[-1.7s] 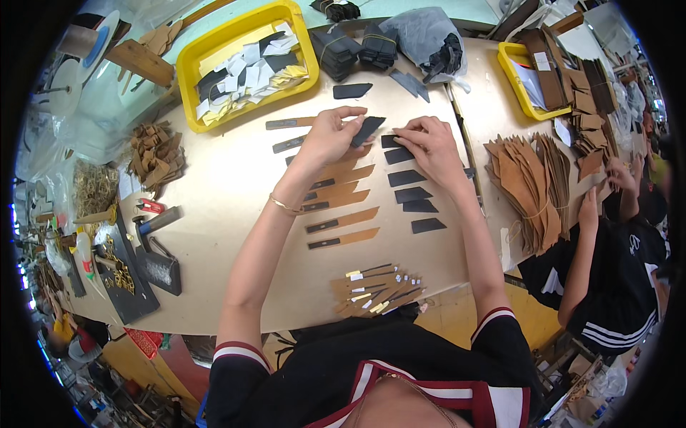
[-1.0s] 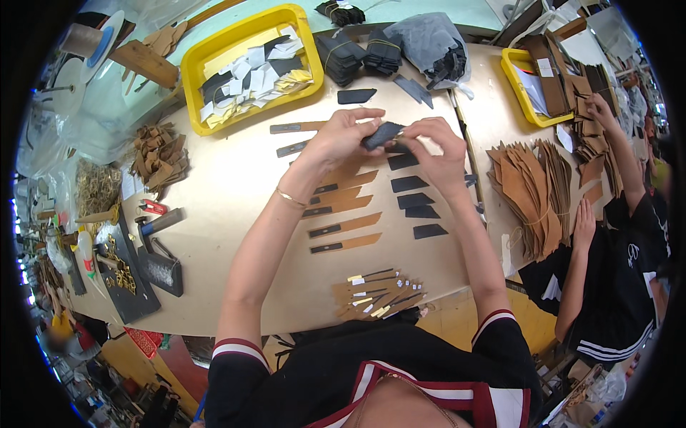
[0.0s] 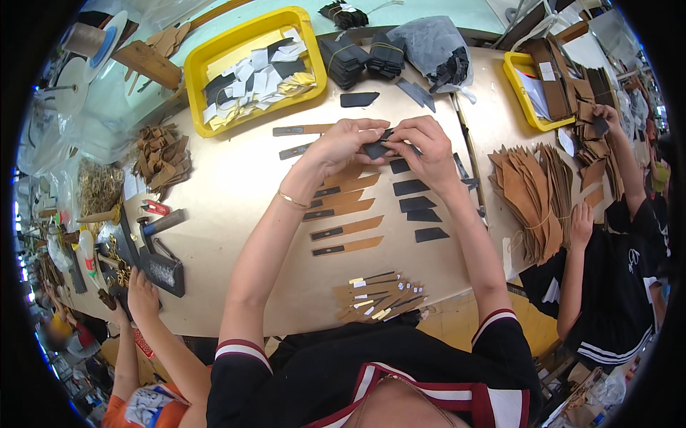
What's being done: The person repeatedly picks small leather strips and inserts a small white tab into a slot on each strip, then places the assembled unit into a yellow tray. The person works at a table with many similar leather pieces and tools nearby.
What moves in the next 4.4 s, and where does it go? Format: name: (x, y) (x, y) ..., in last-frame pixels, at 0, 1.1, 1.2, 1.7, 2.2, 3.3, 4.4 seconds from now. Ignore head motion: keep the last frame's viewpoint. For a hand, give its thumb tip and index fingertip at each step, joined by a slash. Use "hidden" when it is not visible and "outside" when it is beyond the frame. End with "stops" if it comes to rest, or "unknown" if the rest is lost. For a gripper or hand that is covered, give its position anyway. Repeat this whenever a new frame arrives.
brown leather strip: (348, 247) (348, 247) (348, 247) (349, 243) (380, 256) (405, 242) (409, 241)
black angled patch: (432, 234) (432, 234) (432, 234) (432, 234) (419, 242) stops
black angled patch: (378, 146) (392, 116) stops
left hand: (382, 128)/(389, 127) (404, 115)/(403, 108) (373, 161)/(372, 152) (324, 260)/(320, 248) (354, 256)/(358, 249) (385, 244)/(383, 239) (384, 257)/(396, 240)
right hand: (392, 143)/(396, 137) (420, 106)/(419, 95) (433, 113)/(431, 103) (423, 256)/(425, 237) (416, 271)/(428, 237) (416, 240)/(423, 234) (417, 241)/(426, 231)

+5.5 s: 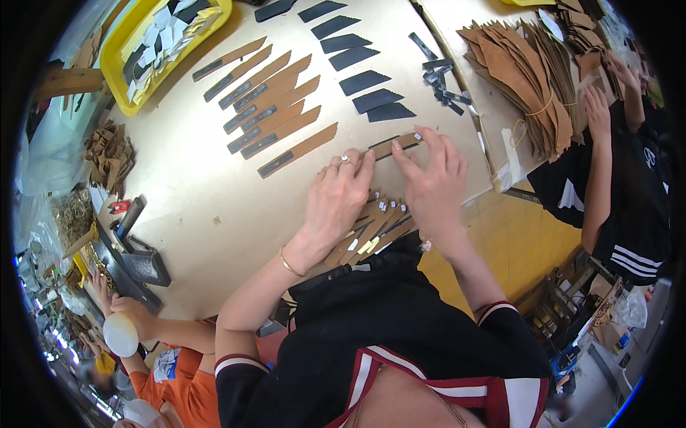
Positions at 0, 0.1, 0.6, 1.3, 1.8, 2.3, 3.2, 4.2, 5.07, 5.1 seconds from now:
brown leather strip: (383, 150) (382, 148) (373, 155) (353, 161) (365, 161) (369, 156) (368, 153) (357, 163) (352, 192) (352, 192)
brown leather strip: (298, 150) (298, 150) (298, 150) (298, 150) (298, 150) (298, 150) (298, 150) (298, 150) (355, 156) (358, 162)
black angled patch: (385, 141) (385, 141) (377, 151) (366, 159) (359, 164) (360, 163) (361, 161) hidden hidden hidden
black angled patch: (390, 112) (390, 112) (390, 112) (390, 112) (390, 112) (390, 112) (390, 112) (390, 112) (379, 149) (365, 151)
small white paper tab: hidden hidden hidden hidden hidden hidden (355, 174) (352, 155) hidden hidden
left hand: (353, 177)/(369, 151) (352, 177)/(369, 152) (347, 173)/(354, 157) (341, 176)/(341, 159) (344, 176)/(346, 162) (179, 34)/(170, 36) (331, 184)/(350, 161) (269, 160)/(280, 133) (332, 162)/(336, 154) (341, 165)/(345, 157)
right hand: (413, 164)/(402, 145) (401, 172)/(395, 147) (396, 162)/(391, 137) (359, 171)/(358, 155) (376, 152)/(374, 143) (375, 152)/(373, 143) (371, 146)/(369, 143) (376, 183)/(363, 161) (379, 170)/(384, 138) (380, 171)/(383, 139)

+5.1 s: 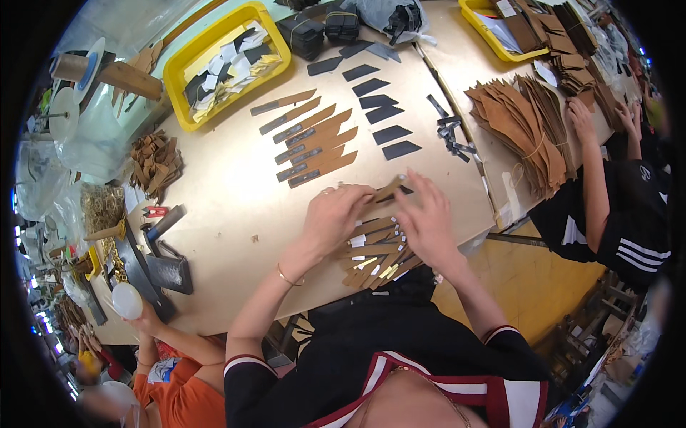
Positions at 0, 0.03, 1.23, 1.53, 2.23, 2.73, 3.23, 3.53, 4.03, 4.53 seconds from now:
black angled patch: (401, 189) (390, 190) (386, 190) (386, 190) (386, 190) (386, 190) (386, 190) (386, 190) (386, 190) hidden
right hand: (400, 207)/(404, 182) (401, 208)/(404, 183) (393, 194)/(394, 187) (396, 192)/(398, 182) (396, 190)/(401, 182) (394, 192)/(401, 181) (414, 186)/(419, 166) (412, 183)/(420, 165) (413, 190)/(407, 178) (385, 217)/(383, 194)

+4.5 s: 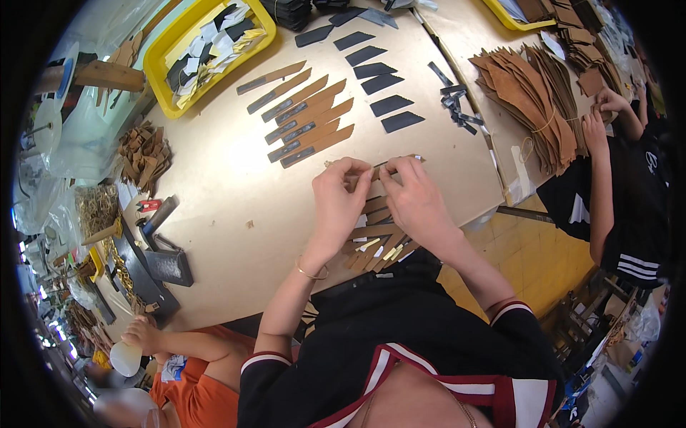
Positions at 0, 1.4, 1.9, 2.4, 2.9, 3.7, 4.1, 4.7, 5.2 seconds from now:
brown leather strip: (378, 171) (393, 165) (391, 165) (395, 160) (376, 172) (361, 194) (370, 199) stops
brown leather strip: (318, 146) (318, 146) (318, 146) (318, 146) (318, 146) (318, 146) (324, 144) (382, 154) (383, 151)
black angled patch: (402, 122) (402, 122) (402, 122) (402, 122) (402, 122) (402, 122) (400, 126) (385, 145) (385, 145)
small pale yellow paper tab: hidden hidden hidden (379, 171) (371, 178) (358, 189) (351, 198) hidden hidden
left hand: (369, 170)/(364, 168) (240, 40)/(231, 41) (227, 51)/(233, 42) (357, 181)/(371, 162) (354, 191)/(369, 174) (314, 164)/(312, 148) (316, 153)/(317, 145) (372, 158)/(370, 153) (371, 153)/(368, 152)
right hand: (387, 194)/(384, 170) (390, 167)/(389, 156) (390, 165)/(387, 155) (389, 164)/(388, 150) (390, 179)/(388, 168) (376, 211)/(372, 194) (400, 155)/(397, 127) (400, 153)/(397, 139) (399, 142)/(403, 128)

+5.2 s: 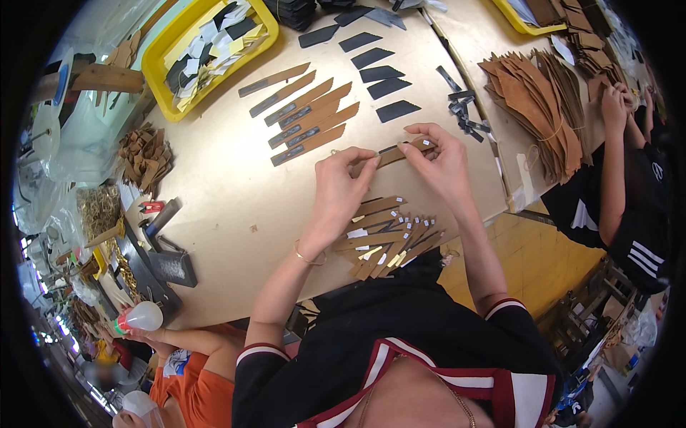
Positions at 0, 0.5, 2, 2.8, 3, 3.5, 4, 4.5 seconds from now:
brown leather strip: (388, 157) (387, 155) (387, 156) (373, 163) (371, 164) (377, 164) (377, 163) (391, 153)
left hand: (376, 158)/(373, 157) (373, 160)/(370, 159) (374, 160)/(370, 157) (358, 169)/(359, 157) (356, 183)/(360, 170) (360, 179)/(360, 165) (368, 177)/(363, 162) (379, 170)/(375, 152)
right hand: (405, 147)/(409, 133) (402, 146)/(409, 129) (412, 182)/(409, 150) (381, 174)/(384, 164) (378, 178)/(383, 164) (411, 170)/(402, 145) (395, 173)/(390, 150) (392, 153)/(394, 140)

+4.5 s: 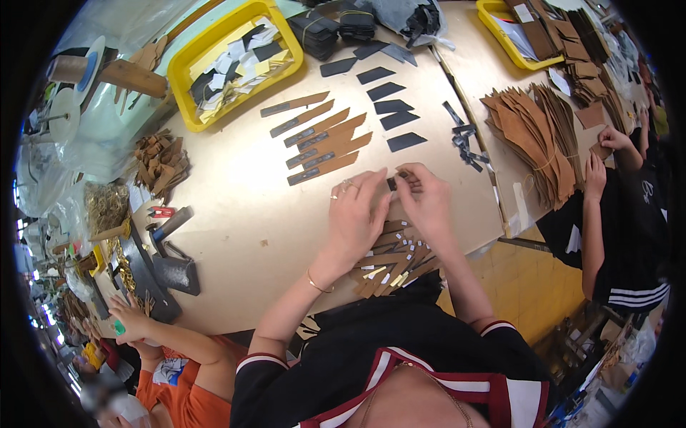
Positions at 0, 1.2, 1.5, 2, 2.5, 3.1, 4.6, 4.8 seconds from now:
brown leather strip: (399, 180) (404, 180) (402, 177) (402, 178) (402, 178) (392, 182) (376, 226) (376, 226)
brown leather strip: (324, 168) (324, 168) (324, 168) (324, 168) (324, 168) (324, 168) (383, 183) (380, 182)
left hand: (387, 196)/(384, 178) (244, 72)/(244, 71) (361, 194)/(371, 184) (371, 200)/(381, 186) (367, 199)/(380, 180) (336, 191)/(348, 175) (373, 189)/(372, 184) (366, 189)/(363, 184)
right hand: (398, 181)/(401, 169) (404, 177)/(403, 168) (403, 175)/(402, 168) (403, 175)/(403, 169) (405, 174)/(405, 170) (402, 201)/(390, 184) (397, 179)/(399, 161) (395, 176)/(402, 160)

